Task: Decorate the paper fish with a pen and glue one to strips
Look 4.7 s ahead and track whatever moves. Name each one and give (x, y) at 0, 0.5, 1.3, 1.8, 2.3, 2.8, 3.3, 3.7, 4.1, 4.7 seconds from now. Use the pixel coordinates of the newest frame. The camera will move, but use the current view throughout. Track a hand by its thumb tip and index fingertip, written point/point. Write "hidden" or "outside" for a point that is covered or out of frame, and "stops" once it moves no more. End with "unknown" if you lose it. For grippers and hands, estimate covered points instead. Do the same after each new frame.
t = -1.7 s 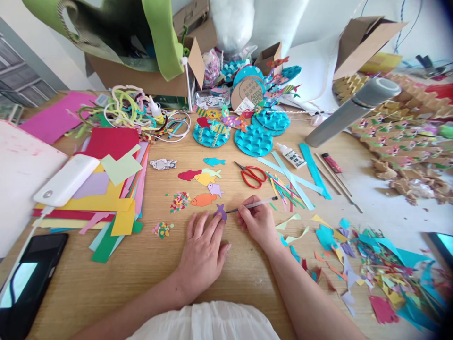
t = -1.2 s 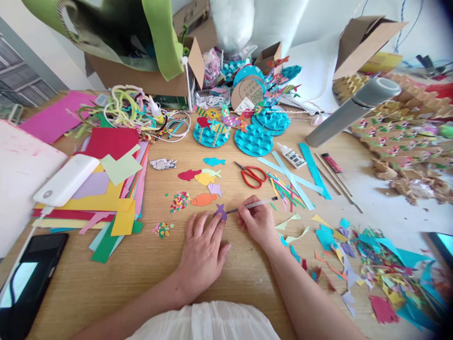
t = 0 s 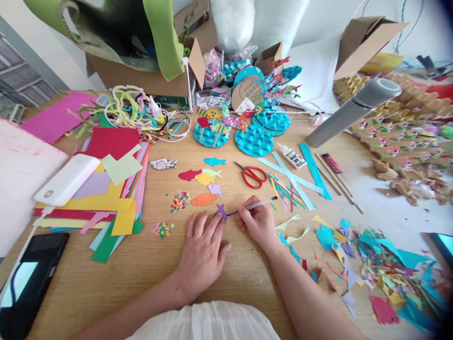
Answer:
pen with black ends: (252, 206) (252, 206) (252, 206) (252, 207) (252, 207) (252, 207) (251, 207) (251, 207) (251, 208) (242, 220)
right hand: (238, 208)/(243, 211) (238, 208)/(243, 211) (238, 210)/(244, 211) (239, 210)/(244, 212) (238, 210)/(243, 212) (238, 211)/(243, 213) (237, 211)/(243, 213) (238, 211)/(243, 213) (244, 204)/(247, 208) (236, 211)/(229, 208)

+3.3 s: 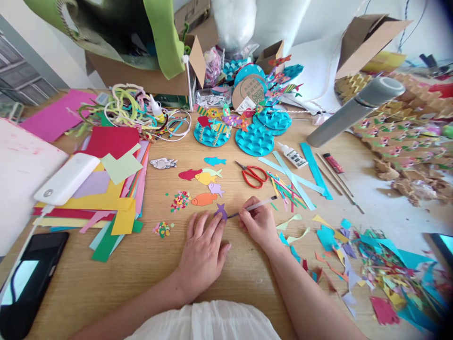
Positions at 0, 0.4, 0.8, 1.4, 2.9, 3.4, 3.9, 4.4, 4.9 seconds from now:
pen with black ends: (252, 207) (252, 207) (251, 208) (243, 220) (250, 213) stops
right hand: (238, 211)/(244, 213) (238, 211)/(244, 213) (245, 204)/(248, 208) (236, 211)/(229, 208) (232, 209)/(238, 216) stops

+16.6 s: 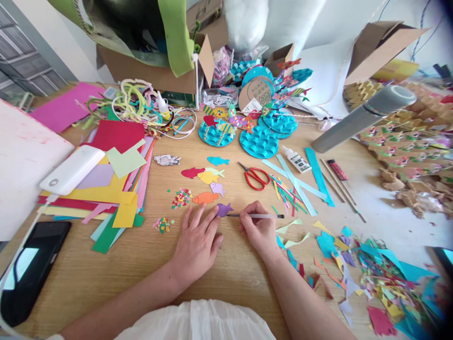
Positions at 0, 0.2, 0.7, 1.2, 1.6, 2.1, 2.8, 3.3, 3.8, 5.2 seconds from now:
pen with black ends: (256, 216) (256, 216) (269, 215) (243, 215) (237, 221) (258, 220) (261, 218) (256, 218) (237, 222) (248, 212)
dark purple paper fish: (224, 210) (224, 209) (224, 210) (220, 214) (219, 218) (229, 219) (237, 191) stops
orange paper fish: (205, 197) (205, 197) (205, 197) (205, 197) (205, 197) (205, 197) (209, 201) (212, 203) (218, 214) (225, 216)
left hand: (221, 235)/(222, 220) (221, 235)/(222, 220) (220, 235)/(223, 220) (214, 227)/(216, 218) (214, 226)/(217, 218) (233, 249)/(231, 229) (232, 204)/(231, 195) (211, 226)/(213, 219) (221, 235)/(222, 226) (227, 253)/(231, 233)
right hand: (238, 213)/(246, 218) (238, 212)/(245, 217) (257, 204)/(253, 201) (230, 214)/(228, 207) (228, 218)/(223, 214) (248, 213)/(242, 210) (251, 211)/(245, 207) (246, 213)/(241, 207) (232, 219)/(222, 216) (235, 208)/(241, 213)

